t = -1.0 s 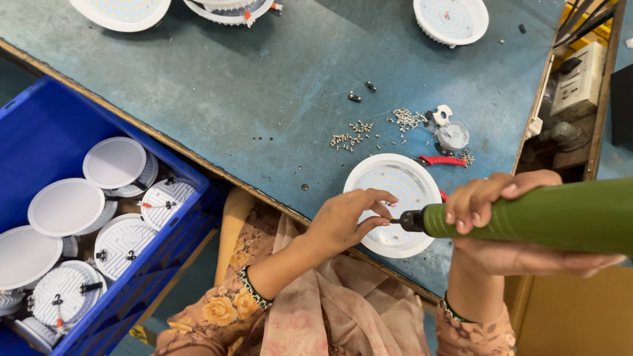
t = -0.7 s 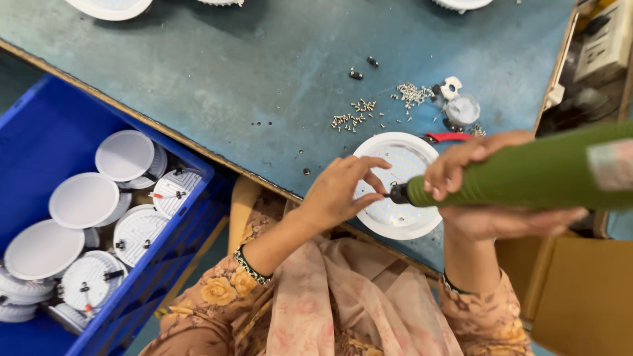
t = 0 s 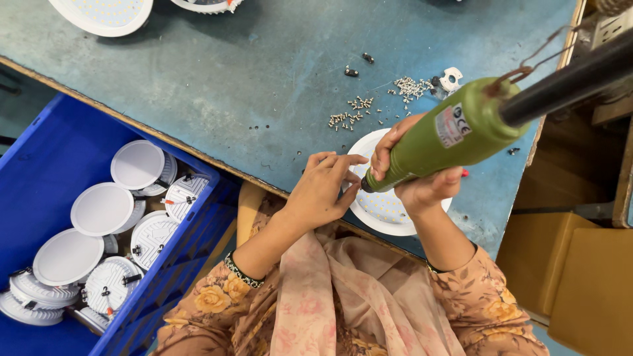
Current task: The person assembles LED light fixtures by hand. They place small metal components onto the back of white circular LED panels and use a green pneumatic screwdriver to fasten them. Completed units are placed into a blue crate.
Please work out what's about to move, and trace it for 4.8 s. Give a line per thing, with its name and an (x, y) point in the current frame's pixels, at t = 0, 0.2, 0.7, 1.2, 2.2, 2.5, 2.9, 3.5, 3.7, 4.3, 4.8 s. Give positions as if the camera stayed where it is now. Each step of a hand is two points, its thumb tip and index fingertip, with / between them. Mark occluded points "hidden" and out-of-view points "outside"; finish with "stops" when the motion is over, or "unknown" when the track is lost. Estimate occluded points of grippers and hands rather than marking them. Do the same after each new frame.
green powered screwdriver: (443, 135) (435, 132) (407, 132) (413, 142) (507, 123) (494, 118) (489, 124) (435, 150) (446, 141) (544, 168) (527, 178)
white round LED panel: (398, 183) (398, 183) (400, 189) (397, 190) (393, 188) (396, 190) (401, 192) (405, 190) (410, 186) (389, 193) (390, 197)
left hand: (355, 188)/(362, 159) (356, 188)/(363, 160) (353, 171)/(348, 156) (352, 170)/(351, 159) (366, 154)/(362, 143) (366, 156)/(365, 141) (366, 161)/(366, 145) (368, 174)/(373, 153) (370, 167)/(372, 145) (358, 160)/(359, 145) (359, 161)/(360, 146)
right hand: (464, 174)/(399, 136) (449, 171)/(390, 138) (425, 164)/(369, 141) (436, 175)/(375, 145) (542, 155)/(468, 121) (544, 147)/(468, 115) (541, 149)/(469, 117) (442, 144)/(446, 143) (472, 141)/(462, 140) (600, 205)/(510, 159) (597, 221)/(519, 166)

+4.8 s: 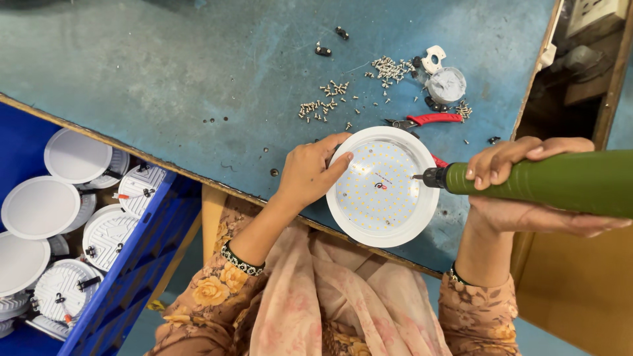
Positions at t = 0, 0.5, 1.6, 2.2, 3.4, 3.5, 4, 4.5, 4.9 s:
green powered screwdriver: (544, 181) (532, 219) (530, 226) (527, 281) (521, 265) (522, 264) (526, 259) (521, 255) (521, 256)
left hand: (350, 155)/(350, 136) (352, 158)/(354, 139) (356, 155)/(360, 134) (355, 157)/(359, 136) (358, 158)/(363, 137) (359, 158)/(365, 139) (359, 152)/(358, 133) (358, 152)/(358, 135) (356, 151)/(351, 129)
right hand: (625, 237)/(535, 165) (595, 295)/(539, 192) (599, 298)/(542, 200) outside/(521, 251) (587, 347)/(538, 239) (610, 355)/(551, 244) (594, 340)/(527, 235) (595, 330)/(523, 230) (597, 334)/(522, 232)

